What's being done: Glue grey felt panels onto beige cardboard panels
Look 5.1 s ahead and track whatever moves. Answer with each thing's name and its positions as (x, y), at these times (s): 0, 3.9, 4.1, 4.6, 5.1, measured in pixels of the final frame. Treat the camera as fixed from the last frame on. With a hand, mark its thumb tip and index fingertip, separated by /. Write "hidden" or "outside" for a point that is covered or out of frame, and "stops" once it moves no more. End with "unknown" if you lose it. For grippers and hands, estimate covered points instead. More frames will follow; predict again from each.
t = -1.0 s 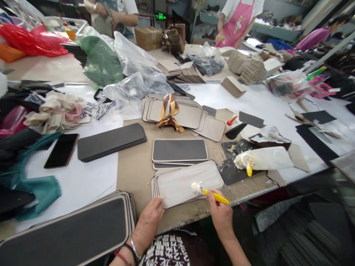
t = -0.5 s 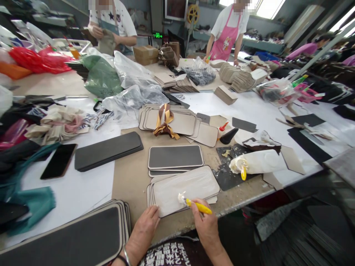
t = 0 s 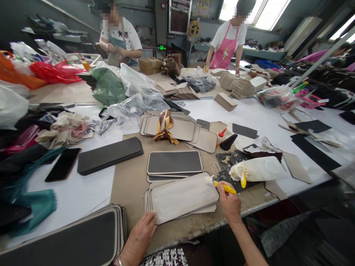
yellow-handled glue brush: (221, 186) hidden (210, 218) (232, 221) (249, 225)
grey felt panel: (110, 154) (134, 173) (155, 225) (176, 222) (192, 226)
left hand: (153, 223)/(159, 219) (132, 187)/(141, 188) (157, 227)/(166, 225) (184, 249)/(191, 244) (152, 229)/(152, 232)

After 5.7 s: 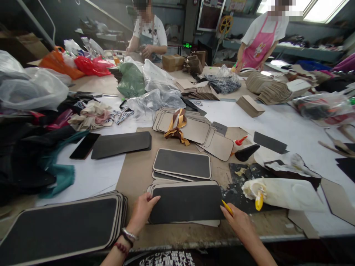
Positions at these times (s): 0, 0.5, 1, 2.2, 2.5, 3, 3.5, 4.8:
yellow-handled glue brush: (228, 209) (226, 205) (226, 201) (220, 206) (221, 206) (221, 206) (221, 206) (225, 207)
beige cardboard panel: (186, 202) (186, 202) (186, 202) (178, 203) (181, 204) (179, 202) (179, 203) (178, 205)
grey felt panel: (186, 203) (187, 202) (188, 201) (178, 203) (181, 204) (179, 202) (179, 203) (178, 205)
left hand: (158, 196)/(152, 204) (158, 195)/(153, 203) (155, 198)/(154, 201) (147, 198)/(145, 201) (148, 196)/(145, 201) (149, 195)/(146, 200) (151, 195)/(147, 200) (137, 196)/(133, 200)
right hand: (223, 208)/(225, 215) (222, 203)/(223, 209) (220, 203)/(225, 208) (212, 207)/(217, 212) (212, 207)/(218, 213) stops

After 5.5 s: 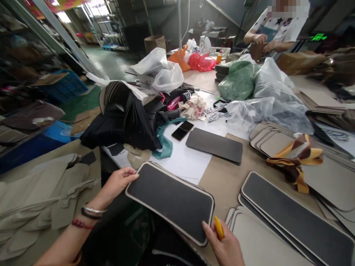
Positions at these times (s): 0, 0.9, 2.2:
yellow-handled glue brush: (220, 230) (276, 265) outside
beige cardboard panel: (266, 242) (266, 242) outside
left hand: (142, 175)/(137, 177) (170, 179)/(163, 179) (237, 256)/(248, 261)
right hand: (205, 224)/(213, 238) (266, 250)/(261, 264) outside

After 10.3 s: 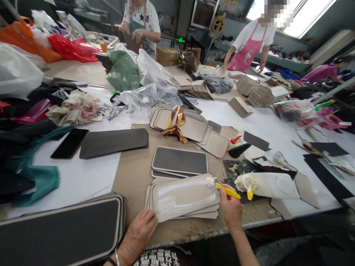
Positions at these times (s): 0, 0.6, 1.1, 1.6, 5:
yellow-handled glue brush: (224, 188) (193, 202) (231, 199) (202, 206) hidden
right hand: (223, 188)/(222, 186) (194, 204)/(191, 200) (229, 200)/(228, 197) (199, 205)/(199, 202) unknown

